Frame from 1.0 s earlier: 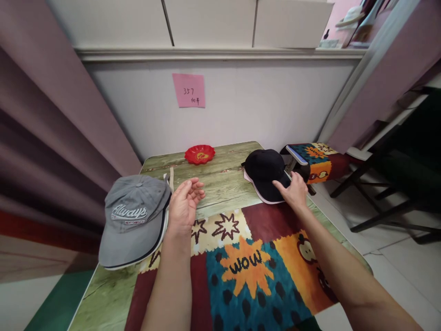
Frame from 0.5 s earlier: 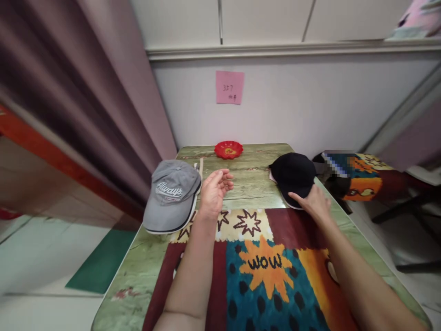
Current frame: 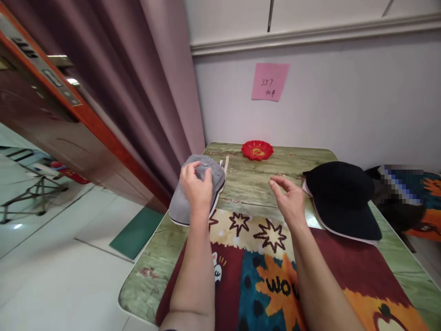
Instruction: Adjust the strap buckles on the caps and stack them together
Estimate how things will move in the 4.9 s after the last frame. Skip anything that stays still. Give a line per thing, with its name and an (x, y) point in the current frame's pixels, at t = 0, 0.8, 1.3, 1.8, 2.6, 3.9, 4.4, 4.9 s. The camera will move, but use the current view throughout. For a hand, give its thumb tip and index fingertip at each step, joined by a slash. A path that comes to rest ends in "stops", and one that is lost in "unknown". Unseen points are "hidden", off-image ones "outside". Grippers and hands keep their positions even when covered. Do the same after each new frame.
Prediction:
grey baseball cap with "Always" lettering: (203, 184) (207, 174) (268, 193) (282, 189) (269, 188) (262, 197) (269, 194) (265, 196)
left hand: (208, 170)/(203, 164) (199, 165)/(199, 166) (259, 173)/(257, 174) (252, 170)/(253, 175) (262, 195)/(259, 196) (259, 215)/(264, 208) (265, 185)/(264, 185) (256, 192)/(254, 192)
right hand: (270, 182)/(270, 180) (265, 180)/(262, 183) (285, 177)/(281, 173) (303, 184)/(302, 172) (284, 181)/(286, 189) (271, 200)/(273, 202) (281, 178)/(282, 185) (278, 179)/(274, 182)

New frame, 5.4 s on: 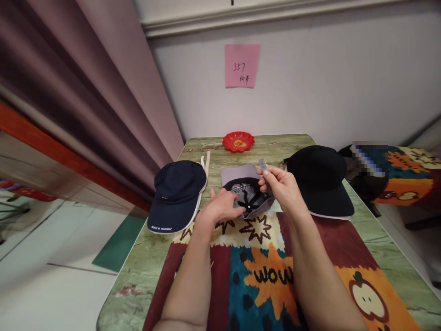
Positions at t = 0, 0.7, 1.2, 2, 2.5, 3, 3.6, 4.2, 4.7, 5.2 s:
left hand: (244, 209)/(235, 211) (242, 184)/(238, 185) (246, 187)/(243, 182) (245, 182)/(247, 174) (247, 179)/(245, 172) (250, 180)/(248, 172) (252, 184)/(251, 175) (252, 189)/(251, 180) (254, 190)/(250, 180) (249, 182)/(245, 186)
right hand: (260, 170)/(257, 174) (251, 176)/(253, 184) (250, 177)/(256, 188) (246, 175)/(250, 187) (256, 169)/(254, 178) (250, 174)/(255, 185) (249, 178)/(253, 188) (251, 181)/(254, 186) (249, 180)/(252, 184) (244, 191)/(242, 181)

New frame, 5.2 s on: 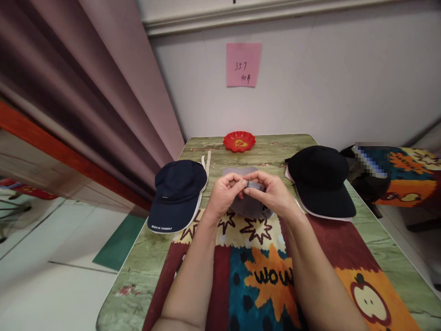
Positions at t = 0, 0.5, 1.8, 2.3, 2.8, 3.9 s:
left hand: (250, 182)/(246, 186) (234, 177)/(230, 183) (254, 192)/(244, 183) (250, 189)/(244, 182) (251, 184)/(246, 180) (251, 187)/(251, 182)
right hand: (245, 191)/(243, 181) (247, 192)/(243, 184) (254, 175)/(256, 182) (255, 174)/(258, 181) (254, 172)/(257, 180) (250, 178)/(256, 185)

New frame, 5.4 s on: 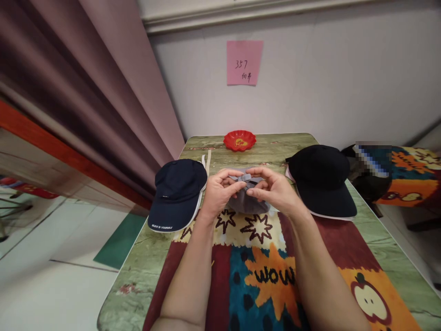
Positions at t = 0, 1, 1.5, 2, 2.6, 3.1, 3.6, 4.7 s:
left hand: (248, 184)/(244, 178) (248, 181)/(242, 180) (246, 178)/(243, 189) (246, 179)/(240, 185) (235, 176)/(231, 180) (245, 177)/(240, 177) (252, 187)/(246, 180) (254, 188)/(249, 180)
right hand: (245, 192)/(245, 175) (246, 184)/(245, 177) (245, 184)/(245, 179) (245, 185)/(245, 179) (247, 182)/(246, 177) (250, 187)/(247, 185) (253, 180)/(254, 186) (251, 181)/(252, 187)

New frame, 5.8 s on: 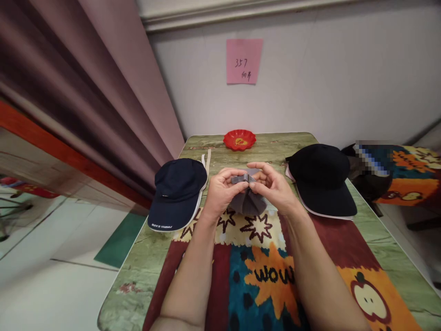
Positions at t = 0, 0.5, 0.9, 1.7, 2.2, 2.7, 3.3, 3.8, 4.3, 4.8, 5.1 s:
grey baseball cap with "Always" lettering: (248, 194) (249, 194) (248, 194) (249, 193) (248, 193) (243, 194) (254, 197) (235, 194) (270, 173) (327, 152) (324, 162)
left hand: (251, 185)/(246, 176) (247, 182)/(242, 164) (246, 180)/(235, 160) (246, 183)/(239, 192) (243, 186)/(240, 187) (216, 198)/(230, 187) (211, 166)/(231, 169) (193, 168)/(211, 159) unknown
right hand: (248, 184)/(247, 169) (244, 186)/(244, 167) (244, 185)/(244, 177) (254, 185)/(258, 194) (266, 184)/(257, 183) (275, 198)/(256, 191) (272, 168)/(268, 167) (263, 178)/(260, 186) (291, 162)/(284, 155) (356, 155)/(358, 153) (354, 165)/(353, 165)

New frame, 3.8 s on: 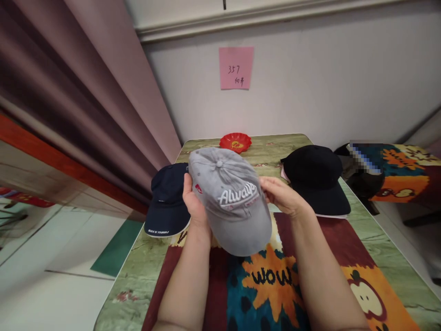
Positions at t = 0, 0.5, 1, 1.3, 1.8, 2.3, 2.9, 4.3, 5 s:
grey baseball cap with "Always" lettering: (229, 198) (263, 176) (319, 154) (318, 163) (319, 170) (322, 179) (324, 178) (315, 177) (315, 177)
right hand: (256, 181)/(254, 189) (282, 165)/(277, 158) (346, 156)/(348, 154) (346, 165)/(346, 165) (342, 178)/(344, 178) (343, 186)/(341, 183) (346, 188)/(349, 181) (307, 188)/(333, 184) (326, 202)/(334, 184)

